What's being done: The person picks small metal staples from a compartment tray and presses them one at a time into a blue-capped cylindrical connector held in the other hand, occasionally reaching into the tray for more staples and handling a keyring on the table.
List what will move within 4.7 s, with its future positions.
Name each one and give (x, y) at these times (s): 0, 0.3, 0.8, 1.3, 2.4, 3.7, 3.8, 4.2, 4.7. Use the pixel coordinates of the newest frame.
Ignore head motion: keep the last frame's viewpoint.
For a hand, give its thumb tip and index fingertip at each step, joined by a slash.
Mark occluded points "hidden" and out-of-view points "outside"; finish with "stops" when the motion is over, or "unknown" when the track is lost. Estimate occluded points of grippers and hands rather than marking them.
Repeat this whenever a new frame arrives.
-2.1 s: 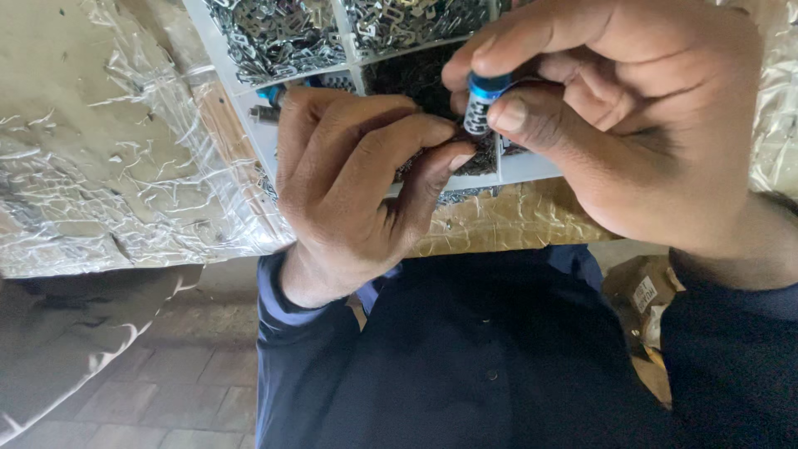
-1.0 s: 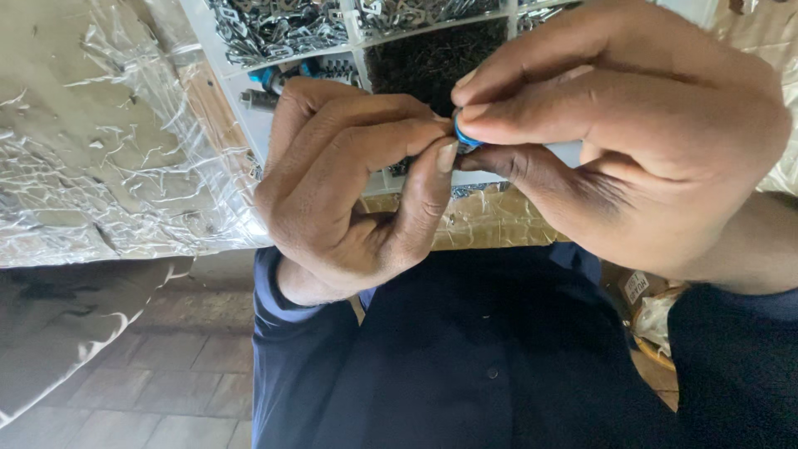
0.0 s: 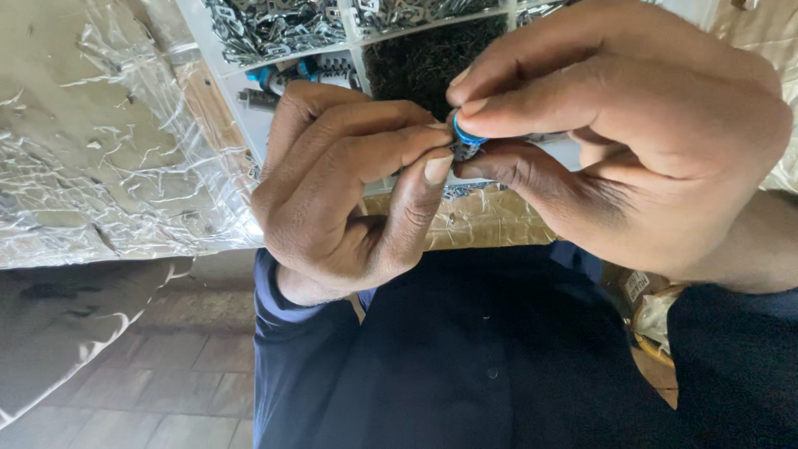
blue-capped slotted metal cylinder: (466, 138) (468, 141) (470, 137) (469, 137) (495, 88) (485, 126) (482, 138) (485, 139) (493, 93)
left hand: (453, 150)/(430, 138) (451, 148)/(427, 138) (454, 165)/(432, 136) (456, 170)/(432, 140) (443, 109)/(435, 98) (437, 153)/(396, 125) (432, 160)/(392, 131) (438, 158)/(394, 140) (435, 111)/(434, 96)
right hand: (468, 150)/(469, 104) (476, 161)/(479, 111) (478, 153)/(483, 94) (472, 161)/(477, 105) (518, 139)/(528, 55) (488, 157)/(510, 86) (487, 158)/(518, 93) (494, 158)/(516, 105) (510, 127)/(523, 58)

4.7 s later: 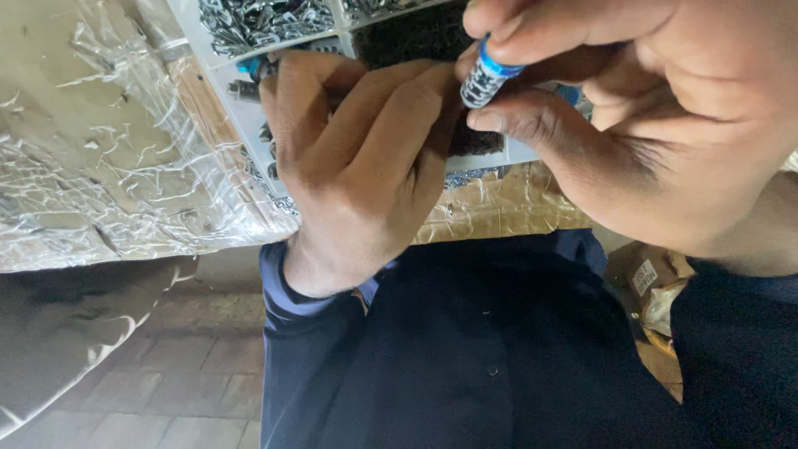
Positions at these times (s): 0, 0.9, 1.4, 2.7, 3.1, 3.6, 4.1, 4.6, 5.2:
blue-capped slotted metal cylinder: (486, 77) (521, 249) (549, 249) (726, 192) (635, 268) (583, 292) (493, 267) (470, 281) (478, 272)
right hand: (505, 113)/(516, 39) (518, 268)/(528, 244) (544, 264)/(563, 243) (678, 204)/(780, 166) (614, 289)/(661, 255) (572, 308)/(596, 272) (500, 291)/(498, 260) (475, 304)/(466, 270) (479, 292)/(475, 251)

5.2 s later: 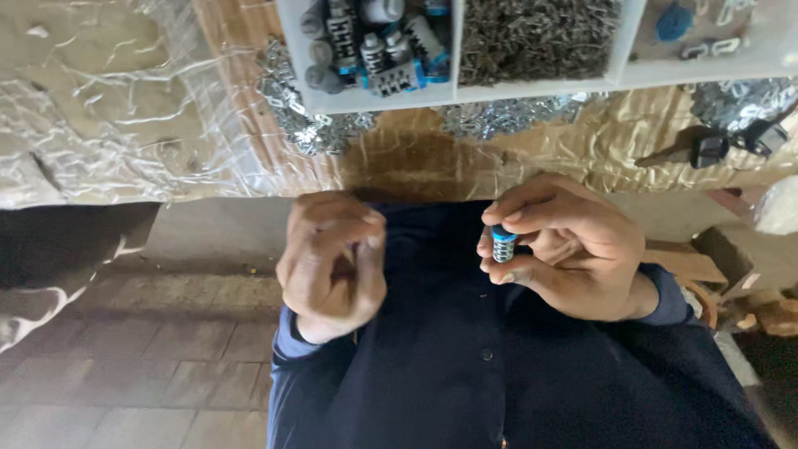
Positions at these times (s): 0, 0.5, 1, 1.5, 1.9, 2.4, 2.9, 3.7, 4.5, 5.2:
blue-capped slotted metal cylinder: (503, 243) (476, 256) (506, 262) (519, 257) (522, 247) (493, 286) (540, 257) (517, 246) (548, 254) (519, 245)
left hand: (372, 211)/(369, 219) (464, 275)/(484, 275) (417, 189)/(408, 156) (399, 190)/(347, 137) (399, 231)/(398, 240) (489, 289)/(499, 272) (469, 223)/(477, 212) (505, 255)/(508, 255) (485, 204)/(501, 194) (510, 269)/(526, 262)
right hand: (500, 266)/(504, 219) (481, 285)/(479, 256) (509, 287)/(512, 249) (526, 285)/(531, 250) (525, 264)/(531, 225) (502, 294)/(496, 262) (543, 278)/(547, 239) (520, 269)/(526, 227) (547, 278)/(562, 241) (523, 266)/(520, 223)

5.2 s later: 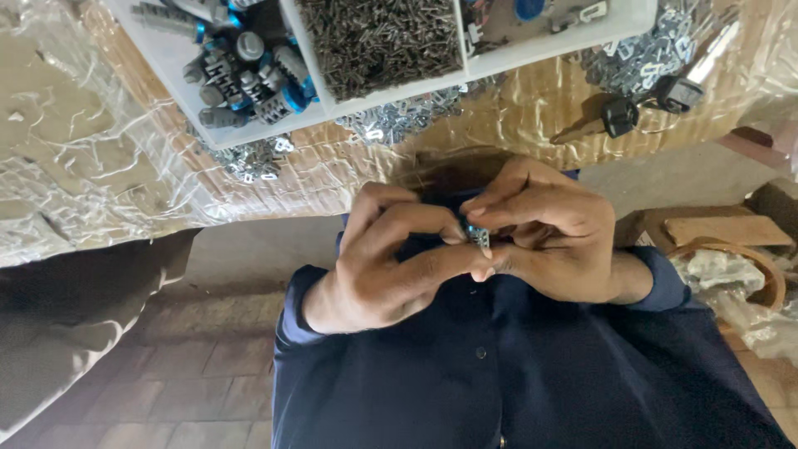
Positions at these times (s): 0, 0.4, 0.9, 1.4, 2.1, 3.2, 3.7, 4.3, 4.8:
blue-capped slotted metal cylinder: (478, 237) (479, 240) (471, 243) (497, 234) (456, 291) (439, 259) (445, 288) hidden hidden
black-headed keys on a keyring: (647, 106) (647, 106) (647, 106) (647, 106) (647, 106) (364, 309) (406, 332) hidden hidden
left hand: (471, 261)/(476, 254) (368, 193)/(326, 158) (366, 219)/(360, 218) (283, 185)/(277, 187) (456, 315)/(467, 255) (409, 285)/(404, 277) (413, 327)/(438, 311) (252, 14)/outside (350, 52)/(346, 27)
right hand: (486, 257)/(475, 215) (482, 263)/(475, 215) (478, 265)/(470, 223) (498, 256)/(498, 203) (477, 315)/(457, 278) (451, 260)/(431, 246) (448, 290)/(445, 277) (429, 50)/outside outside

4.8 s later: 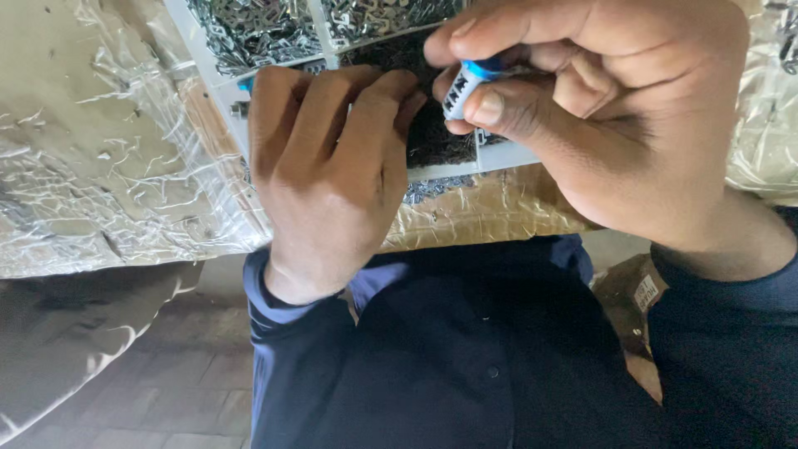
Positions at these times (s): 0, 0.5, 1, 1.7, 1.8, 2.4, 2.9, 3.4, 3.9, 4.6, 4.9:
blue-capped slotted metal cylinder: (468, 87) (471, 103) (474, 110) (463, 120) (460, 125) (472, 93) (462, 125) (461, 127) (461, 130) (450, 138) (457, 121)
left hand: (384, 123)/(384, 109) (433, 131)/(406, 109) (446, 138)/(417, 122) (446, 154)/(421, 127) (449, 149)/(423, 127) (440, 102)/(416, 93) (432, 141)/(398, 131) (425, 148)/(389, 129) (420, 157)/(378, 142) (423, 152)/(388, 147) (444, 152)/(412, 124)
right hand: (486, 94)/(481, 58) (484, 127)/(479, 58) (488, 143)/(480, 67) (489, 142)/(477, 82) (488, 146)/(478, 94) (495, 141)/(490, 67) (494, 151)/(483, 85) (496, 157)/(490, 94) (492, 161)/(492, 99) (477, 160)/(464, 134) (475, 146)/(456, 93)

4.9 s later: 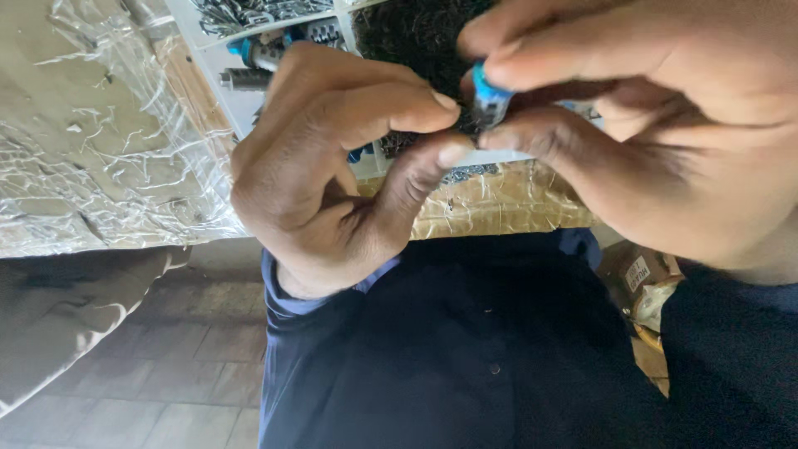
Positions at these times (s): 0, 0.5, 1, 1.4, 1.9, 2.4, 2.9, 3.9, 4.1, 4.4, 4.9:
blue-capped slotted metal cylinder: (490, 97) (500, 82) (509, 65) (499, 111) (496, 120) (509, 62) (508, 108) (502, 92) (498, 97) (504, 73) (493, 88)
left hand: (471, 134)/(438, 101) (478, 122)/(444, 80) (442, 85)/(427, 78) (475, 128)/(447, 109) (480, 130)/(455, 109) (465, 81)/(439, 71) (467, 123)/(445, 119) (452, 129)/(406, 97) (460, 141)/(408, 123) (450, 90)/(428, 85) (432, 113)/(384, 95)
right hand: (507, 127)/(493, 64) (526, 128)/(525, 65) (532, 116)/(533, 34) (507, 155)/(517, 83) (496, 161)/(520, 92) (529, 128)/(542, 31) (514, 149)/(539, 86) (522, 146)/(535, 67) (517, 140)/(520, 70) (527, 113)/(534, 36) (516, 126)/(531, 43)

